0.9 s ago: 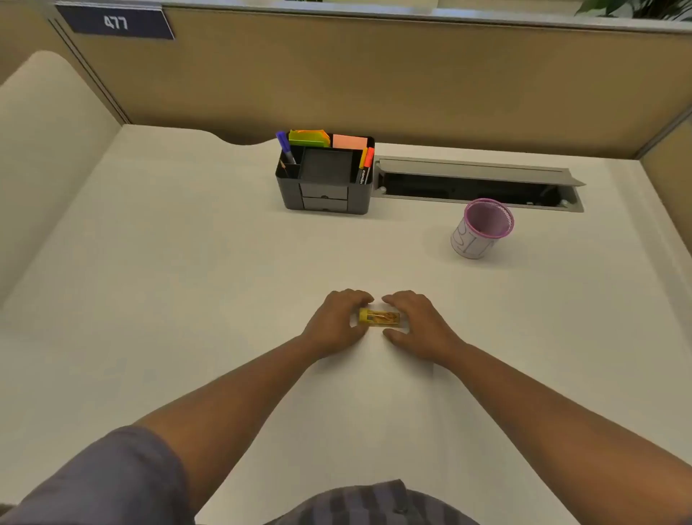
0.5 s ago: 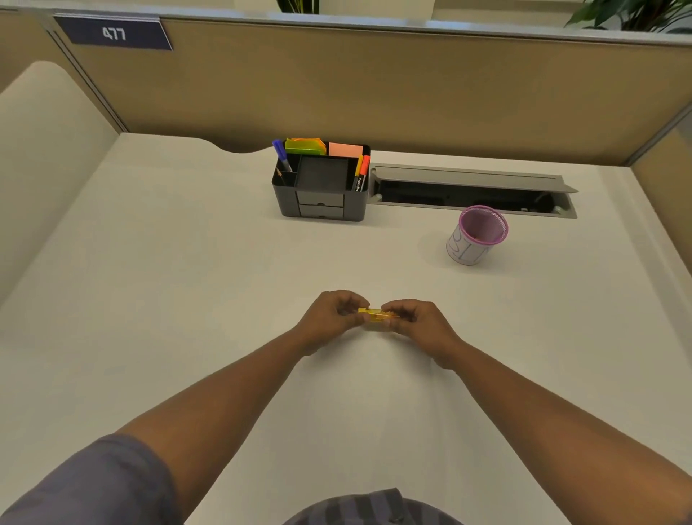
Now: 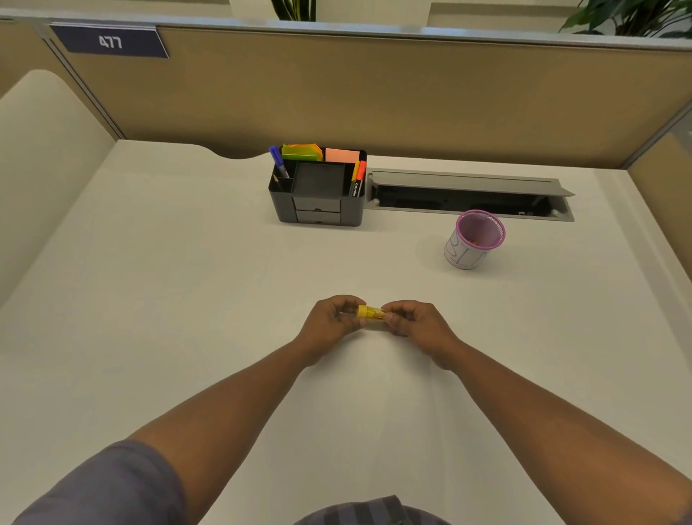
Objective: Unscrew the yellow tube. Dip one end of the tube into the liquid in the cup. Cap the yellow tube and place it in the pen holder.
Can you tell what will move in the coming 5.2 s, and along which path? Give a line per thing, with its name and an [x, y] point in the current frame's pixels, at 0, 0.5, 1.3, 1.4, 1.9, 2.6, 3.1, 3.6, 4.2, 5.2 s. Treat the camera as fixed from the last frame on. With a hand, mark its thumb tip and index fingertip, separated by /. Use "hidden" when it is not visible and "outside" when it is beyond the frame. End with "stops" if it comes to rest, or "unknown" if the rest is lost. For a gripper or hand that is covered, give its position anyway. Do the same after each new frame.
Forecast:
small yellow translucent tube: [377, 314] [377, 313] [387, 305] [393, 301] [484, 237] [491, 236] [494, 223] [494, 226] [394, 270] [387, 274]
yellow tube cap: [362, 311] [362, 311] [362, 293] [360, 294] [368, 286] [366, 286] [364, 285] [371, 287] [370, 267] [369, 268]
left hand: [365, 322]/[365, 308] [365, 322]/[366, 308] [365, 297]/[368, 294] [364, 296]/[367, 296] [371, 287]/[376, 292] [367, 285]/[373, 290] [366, 286]/[372, 290] [375, 289]/[376, 291] [371, 276]/[372, 259] [366, 277]/[369, 260]
right hand: [387, 318]/[383, 311] [387, 318]/[384, 310] [395, 318]/[393, 311] [400, 316]/[399, 308] [488, 247]/[495, 238] [496, 234]/[508, 226] [502, 220]/[499, 215] [507, 229]/[522, 217] [416, 271]/[415, 263] [400, 273]/[398, 270]

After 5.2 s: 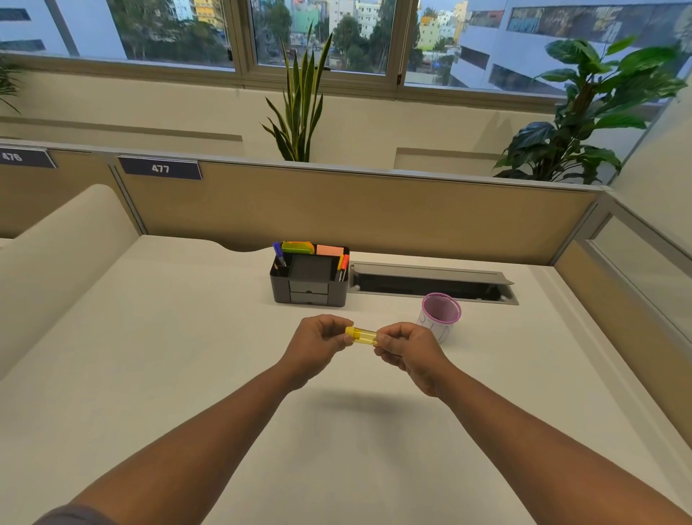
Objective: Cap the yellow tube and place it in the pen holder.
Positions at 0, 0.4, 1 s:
small yellow translucent tube: [367, 338] [350, 332] [320, 269]
yellow tube cap: [351, 332] [336, 327] [308, 266]
left hand: [349, 339]/[352, 326] [330, 340]/[330, 322] [301, 338]/[307, 323]
right hand: [377, 338]/[375, 335] [360, 341]/[359, 335] [329, 272]/[326, 269]

